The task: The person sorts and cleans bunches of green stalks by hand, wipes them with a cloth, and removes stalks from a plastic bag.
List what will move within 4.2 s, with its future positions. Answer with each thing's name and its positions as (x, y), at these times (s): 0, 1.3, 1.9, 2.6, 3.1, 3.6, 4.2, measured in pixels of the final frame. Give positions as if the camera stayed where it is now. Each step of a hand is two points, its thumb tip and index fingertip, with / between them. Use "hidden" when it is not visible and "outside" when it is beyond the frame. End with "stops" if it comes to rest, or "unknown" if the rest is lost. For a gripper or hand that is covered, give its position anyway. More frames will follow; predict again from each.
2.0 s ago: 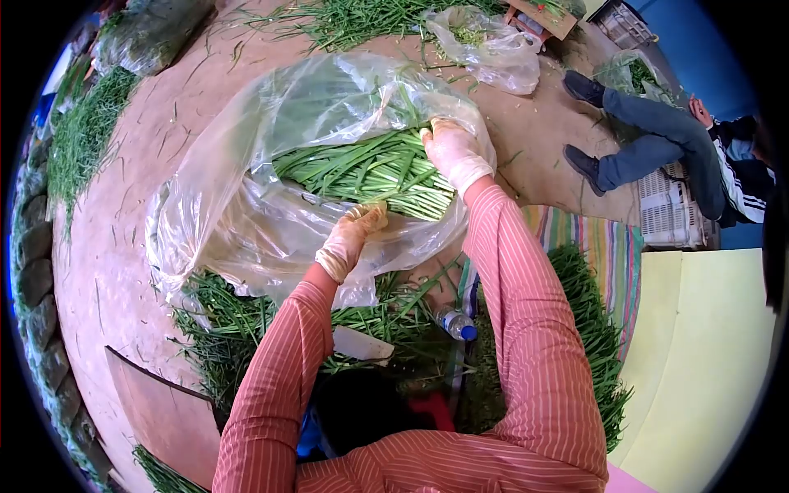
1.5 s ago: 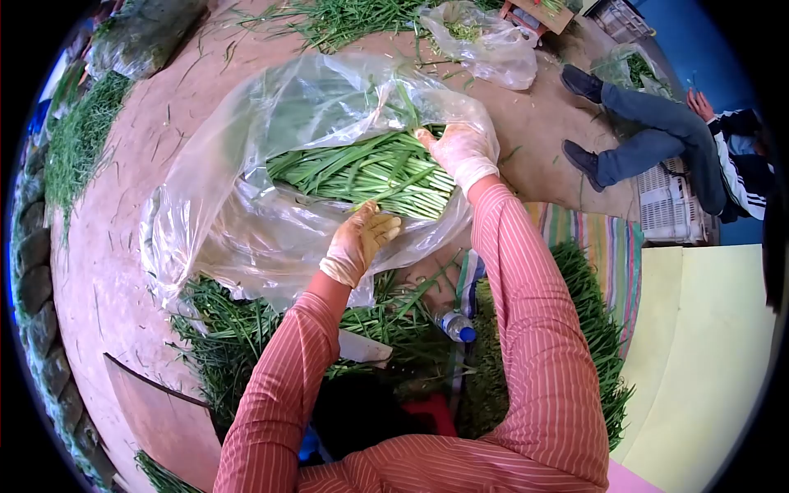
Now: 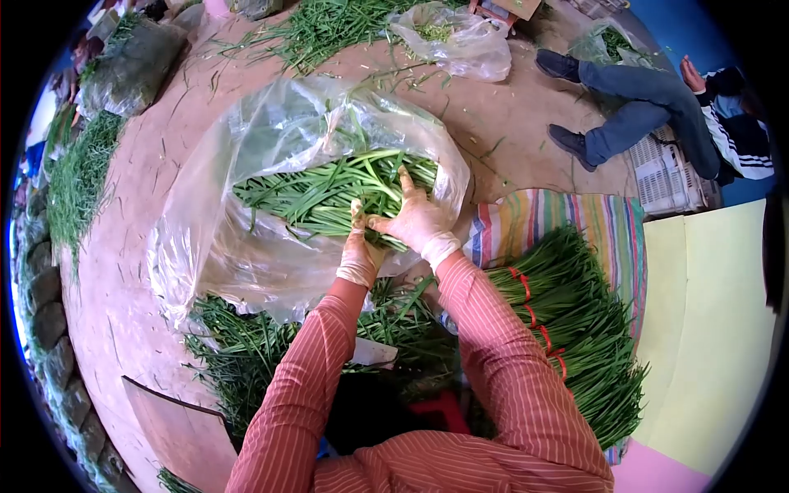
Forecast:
bunch of green stalks: (339, 195) (325, 215) (328, 212) (331, 212) (331, 215) (321, 219) (306, 238)
left hand: (352, 206)/(374, 207) (316, 280)/(332, 268) (294, 273)/(328, 262) (300, 271)/(330, 261) (296, 268)/(322, 256) (295, 259)/(326, 251) (262, 285)/(292, 272)
right hand: (373, 224)/(410, 167) (407, 129)/(427, 112) (426, 104)/(452, 109) (458, 119)/(485, 123) (392, 128)/(424, 125) (366, 223)/(388, 210) (336, 282)/(340, 253)

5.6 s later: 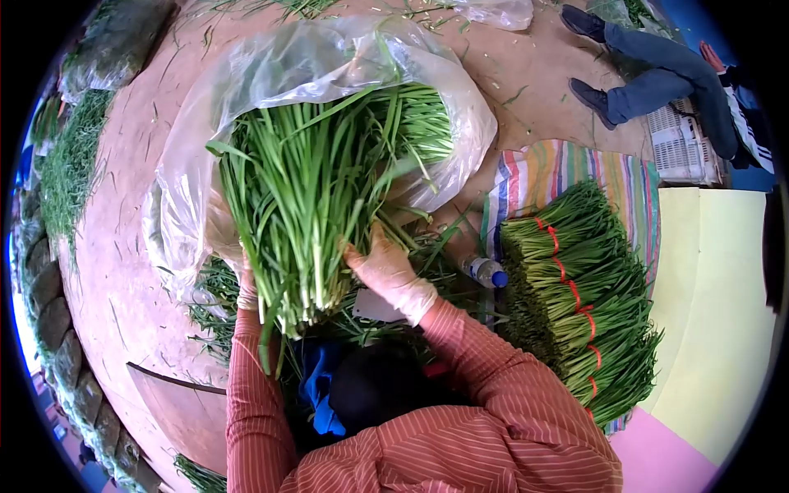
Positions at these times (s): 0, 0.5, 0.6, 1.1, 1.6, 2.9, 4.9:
bunch of green stalks: (302, 203) (320, 205) (315, 203) (316, 206) (317, 204) (339, 207) (210, 462)
left hand: (243, 253)/(259, 239) (250, 238)/(275, 229) (248, 238)/(274, 231) (255, 229)/(286, 223) (272, 231)/(292, 224) (280, 251)/(317, 225) (226, 489)/(215, 475)
right hand: (339, 249)/(379, 214) (396, 163)/(416, 155) (396, 189)/(386, 177) (393, 201)/(356, 193) (353, 199)/(361, 190) (455, 219)/(427, 213) (182, 462)/(173, 416)

